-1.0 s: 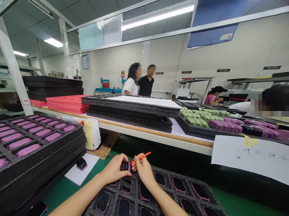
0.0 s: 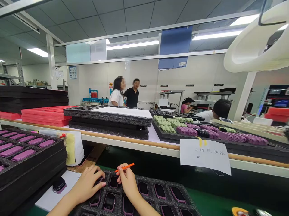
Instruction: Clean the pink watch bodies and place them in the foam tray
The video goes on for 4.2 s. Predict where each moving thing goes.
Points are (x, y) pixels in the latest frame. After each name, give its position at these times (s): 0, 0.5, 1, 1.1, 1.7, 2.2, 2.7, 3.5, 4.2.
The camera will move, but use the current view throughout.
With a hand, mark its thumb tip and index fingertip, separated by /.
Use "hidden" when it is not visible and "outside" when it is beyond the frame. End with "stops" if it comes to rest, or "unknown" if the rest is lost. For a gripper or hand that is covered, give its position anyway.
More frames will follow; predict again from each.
orange stick tool: (125, 167) (120, 172) (114, 176) (114, 177) (126, 172) (169, 205) outside stops
black foam tray: (138, 203) (138, 203) (138, 203) (138, 203) (138, 203) (138, 203) outside (135, 211) (135, 211)
pink watch body: (98, 179) (94, 179) (92, 177) (92, 177) (99, 176) (113, 174) (113, 174) (113, 174) hidden
left hand: (106, 181)/(105, 180) (104, 181)/(103, 179) (104, 185)/(103, 174) (104, 185)/(103, 175) (104, 181)/(106, 171) (111, 202)/(115, 184) outside outside outside
right hand: (116, 166)/(115, 167) (111, 169)/(110, 171) (108, 174)/(108, 176) (108, 175)/(107, 176) (119, 173)/(119, 170) outside outside outside outside

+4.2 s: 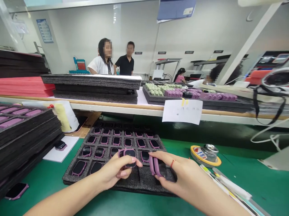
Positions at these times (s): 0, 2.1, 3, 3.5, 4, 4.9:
stack of pink watch bodies: (154, 165) (133, 166) (137, 168) (139, 168) (137, 174) (138, 174)
left hand: (138, 158)/(137, 164) (126, 147)/(140, 166) (128, 147)/(141, 165) (144, 196)/(146, 169) (150, 190)/(147, 167) (145, 187)/(147, 160)

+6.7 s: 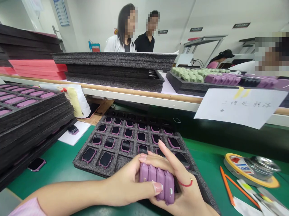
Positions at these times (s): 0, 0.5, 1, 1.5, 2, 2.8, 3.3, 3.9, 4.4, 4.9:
stack of pink watch bodies: (157, 182) (150, 180) (151, 186) (156, 181) (146, 171) (146, 175) (145, 176) (145, 177) (142, 175) (146, 176)
pink watch body: hidden hidden hidden hidden hidden hidden hidden hidden (177, 179) (192, 188)
left hand: (163, 190)/(160, 167) (170, 215)/(161, 167) (168, 210)/(160, 173) (167, 212)/(161, 157) (149, 164)/(161, 168) (142, 159)/(163, 173) (142, 163)/(157, 164) (147, 164)/(151, 164) (150, 164)/(154, 163) (145, 152)/(158, 169)
right hand: (146, 183)/(161, 143) (143, 188)/(154, 152) (177, 159)/(153, 136) (140, 191)/(153, 139) (152, 180)/(157, 176) (145, 189)/(148, 157) unknown

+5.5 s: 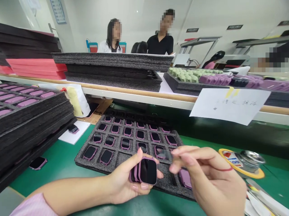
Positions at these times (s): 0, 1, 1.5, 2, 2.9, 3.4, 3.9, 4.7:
stack of pink watch bodies: (144, 171) (143, 172) (144, 173) (142, 174) (137, 162) (140, 166) (144, 172) (143, 173)
left hand: (142, 146)/(155, 162) (142, 147)/(155, 167) (145, 150)/(156, 168) (145, 153)/(152, 171) (144, 142)/(145, 157) (141, 142)/(150, 167) (142, 144)/(156, 165) (142, 146)/(160, 172)
right hand: (176, 157)/(175, 163) (145, 183)/(148, 158) (175, 180)/(166, 175) (146, 188)/(145, 168) (165, 175)/(160, 161) (141, 174)/(150, 176) (170, 155)/(169, 162) (143, 184)/(144, 158)

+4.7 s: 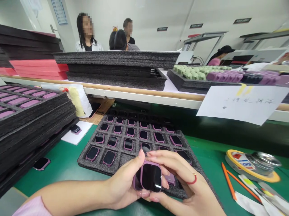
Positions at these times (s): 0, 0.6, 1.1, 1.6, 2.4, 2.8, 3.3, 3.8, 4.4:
stack of pink watch bodies: (148, 177) (149, 178) (150, 184) (140, 172) (152, 171) (153, 177) (155, 180) (155, 181) (151, 177)
left hand: (147, 148)/(166, 175) (148, 150)/(162, 174) (154, 161)/(156, 178) (150, 150)/(150, 162) (146, 147)/(157, 171) (151, 150)/(169, 172) (152, 153)/(170, 175) (152, 158)/(162, 174) (147, 148)/(153, 170)

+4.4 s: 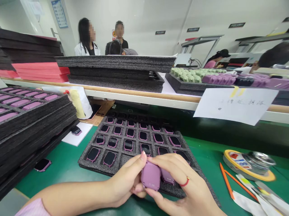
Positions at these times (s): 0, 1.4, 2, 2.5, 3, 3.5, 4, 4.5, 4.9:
stack of pink watch bodies: hidden (111, 143) (142, 169) (159, 167) (165, 172) (162, 175) (159, 175) (159, 180) (159, 183)
left hand: (147, 148)/(153, 169) (104, 140)/(102, 137) (128, 150)/(127, 155) (157, 143)/(168, 161) (159, 147)/(171, 168) (179, 213)/(176, 178) (183, 208)/(175, 170) (175, 201)/(177, 172) (174, 192)/(183, 179)
right hand: (151, 179)/(150, 160) (108, 143)/(110, 139) (147, 171)/(141, 153) (150, 170)/(150, 138) (151, 176)/(162, 138) (149, 184)/(162, 140) (146, 195)/(159, 145) (146, 198)/(146, 151) (175, 184)/(149, 138)

